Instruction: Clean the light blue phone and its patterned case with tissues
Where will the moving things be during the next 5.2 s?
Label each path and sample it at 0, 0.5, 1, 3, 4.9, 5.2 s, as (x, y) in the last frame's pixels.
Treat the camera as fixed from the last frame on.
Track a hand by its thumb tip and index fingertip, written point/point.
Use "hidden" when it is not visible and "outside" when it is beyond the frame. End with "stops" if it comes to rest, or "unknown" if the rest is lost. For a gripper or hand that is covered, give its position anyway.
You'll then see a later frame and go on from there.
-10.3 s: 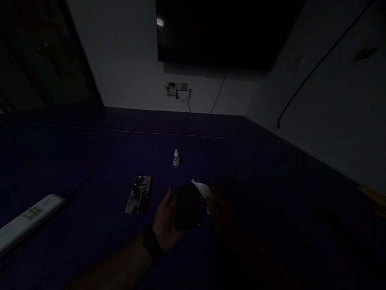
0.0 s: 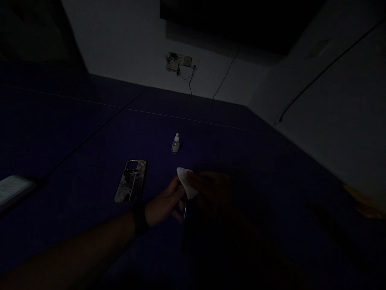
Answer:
light blue phone: hidden hidden (188, 218) (188, 199) (188, 216) (197, 203)
white tissue: (188, 183) (187, 209) (188, 202) (183, 237) (194, 190) (210, 183)
right hand: (200, 194)/(186, 178) (198, 221)/(183, 208) (201, 217)/(186, 203) (193, 255)/(179, 244) (208, 202)/(195, 184) (224, 195)/(212, 176)

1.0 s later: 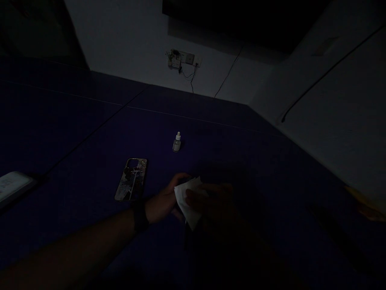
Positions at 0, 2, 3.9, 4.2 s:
light blue phone: (189, 217) (189, 198) (189, 215) (199, 203)
white tissue: (189, 201) (184, 236) (196, 189) (213, 183)
left hand: (189, 189)/(190, 179) (189, 183)/(189, 179) (192, 195)/(192, 179) (201, 222)/(190, 172)
right hand: (202, 217)/(187, 202) (194, 254)/(179, 243) (210, 201)/(197, 183) (226, 195)/(214, 176)

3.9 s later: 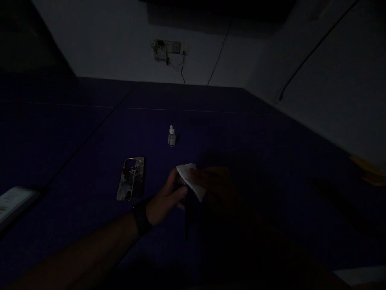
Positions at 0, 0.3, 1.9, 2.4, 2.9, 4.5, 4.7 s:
light blue phone: (189, 205) (196, 192) (188, 217) (184, 208) (187, 219) (199, 231) (200, 195)
white tissue: (191, 180) (206, 171) hidden hidden (198, 204) (202, 220) (192, 243)
left hand: (188, 186)/(188, 170) (199, 211)/(184, 164) (200, 235)/(201, 191) (200, 228)/(200, 183) (196, 233)/(198, 197) (197, 233)/(200, 203) (197, 228)/(208, 208)
right hand: (207, 189)/(191, 174) (222, 181)/(206, 164) unknown

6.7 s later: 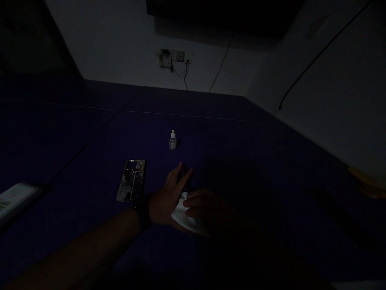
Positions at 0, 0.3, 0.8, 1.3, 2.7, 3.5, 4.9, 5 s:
light blue phone: (183, 184) (185, 185) (184, 185) (184, 183) (184, 192) (185, 215) (185, 220) (186, 219)
white tissue: (186, 215) (187, 214) (185, 216) (184, 211) (185, 214) (186, 196) (193, 193) (195, 185)
left hand: (190, 241)/(190, 169) (189, 243)/(190, 170) (190, 234)/(190, 170) (189, 237)/(187, 169) (188, 241)/(186, 168) (184, 254)/(185, 172) (180, 269)/(187, 189) (181, 270)/(191, 193)
right hand: (195, 230)/(185, 217) (204, 231)/(188, 220) (202, 236)/(184, 222) (200, 233)/(181, 216) (204, 233)/(186, 218) (199, 212)/(185, 195) (206, 219)/(190, 195) (205, 207)/(193, 185)

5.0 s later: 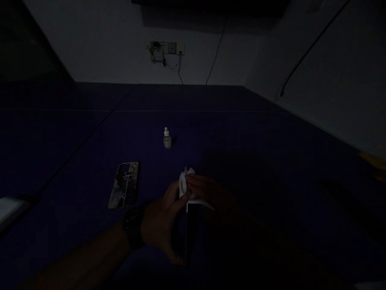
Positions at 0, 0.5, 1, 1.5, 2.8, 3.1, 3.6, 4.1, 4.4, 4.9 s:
light blue phone: (182, 226) (181, 229) (183, 221) (182, 219) (181, 218) (182, 220) (183, 224) (180, 213) (180, 228) (179, 213)
white tissue: (189, 188) (184, 206) (187, 186) (187, 186) (187, 182) (187, 188) (187, 209) (188, 231) (186, 215) (186, 228)
left hand: (180, 281)/(184, 198) (182, 270)/(182, 183) (185, 264)/(182, 179) (185, 267)/(183, 179) (182, 271)/(185, 180) (182, 271)/(184, 178) (182, 269)/(185, 178) (182, 267)/(186, 178) (180, 271)/(185, 178) (181, 265)/(184, 178)
right hand: (201, 212)/(186, 189) (199, 230)/(179, 208) (195, 209)/(181, 189) (196, 208)/(181, 189) (197, 196)/(184, 178) (201, 208)/(186, 190) (205, 236)/(183, 216) (199, 258)/(186, 240) (205, 249)/(183, 236) (205, 256)/(182, 243)

